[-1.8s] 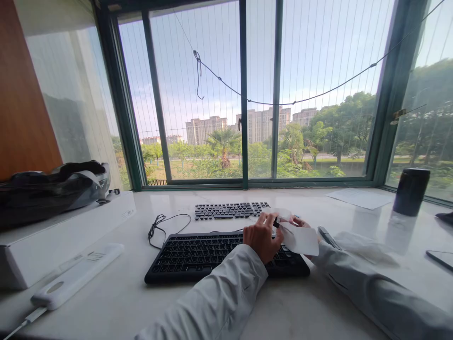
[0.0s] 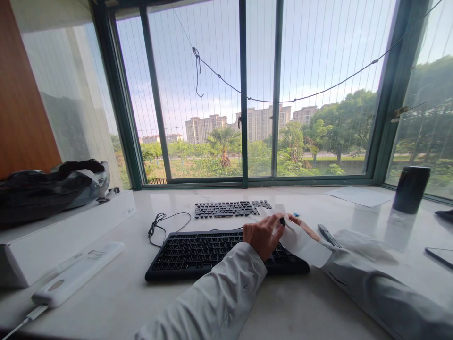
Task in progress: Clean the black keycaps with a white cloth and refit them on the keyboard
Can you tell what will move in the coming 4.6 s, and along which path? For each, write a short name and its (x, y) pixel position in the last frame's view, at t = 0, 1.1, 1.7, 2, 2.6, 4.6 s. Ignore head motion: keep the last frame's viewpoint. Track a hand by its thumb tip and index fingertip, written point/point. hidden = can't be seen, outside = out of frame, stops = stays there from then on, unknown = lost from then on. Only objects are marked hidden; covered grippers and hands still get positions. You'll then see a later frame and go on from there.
left hand: (284, 228)/(285, 216) (282, 228)/(283, 216) (278, 228)/(279, 216) (277, 230)/(283, 218) (280, 231)/(279, 216) (278, 229)/(276, 214)
right hand: (284, 221)/(286, 222) (281, 223)/(294, 223) stops

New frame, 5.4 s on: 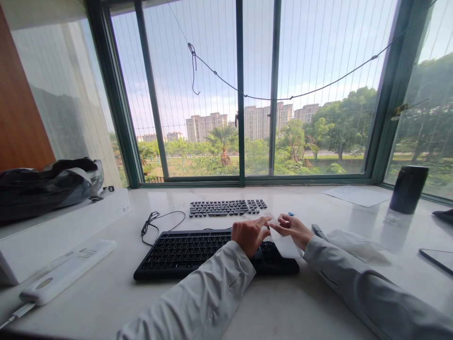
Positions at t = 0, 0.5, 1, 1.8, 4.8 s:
right hand: (272, 225)/(286, 226) (273, 229)/(284, 225) (275, 229)/(281, 225) (275, 231)/(276, 225) (274, 229)/(281, 225)

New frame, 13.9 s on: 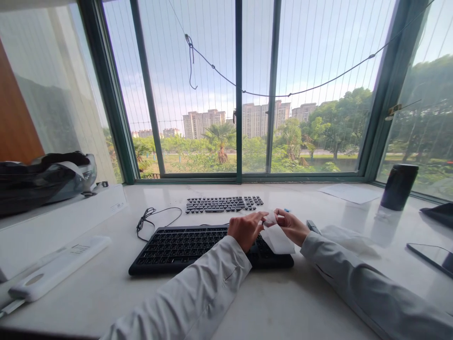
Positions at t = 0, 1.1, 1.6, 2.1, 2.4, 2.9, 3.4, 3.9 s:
white cloth: (276, 237) (276, 235) (278, 226) (282, 237) (284, 244) (283, 242) (283, 240) (282, 238)
left hand: (263, 226)/(268, 214) (265, 225)/(266, 211) (268, 222)/(266, 209) (269, 224)/(268, 210) (273, 231)/(272, 214) (271, 229)/(270, 213) (272, 230)/(270, 214) (269, 226)/(268, 211)

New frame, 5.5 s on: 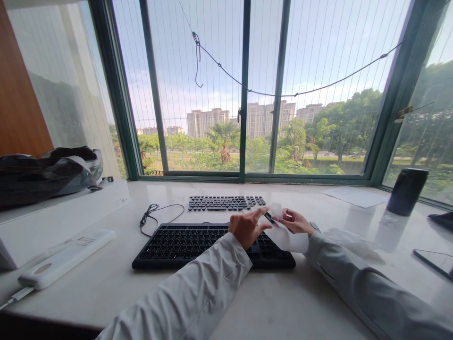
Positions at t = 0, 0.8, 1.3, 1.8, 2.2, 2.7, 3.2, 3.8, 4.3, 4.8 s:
white cloth: hidden (284, 241) (283, 237) (284, 238) (284, 239) (284, 236) (283, 234) (280, 233) (277, 233) (274, 231)
left hand: (273, 227)/(269, 208) (273, 228)/(268, 216) (271, 222)/(270, 211) (273, 226)/(275, 217) (276, 230)/(274, 216) (273, 229)/(273, 210) (272, 227)/(276, 219) (268, 214)/(269, 213) (267, 216)/(269, 215) (266, 213)/(262, 209)

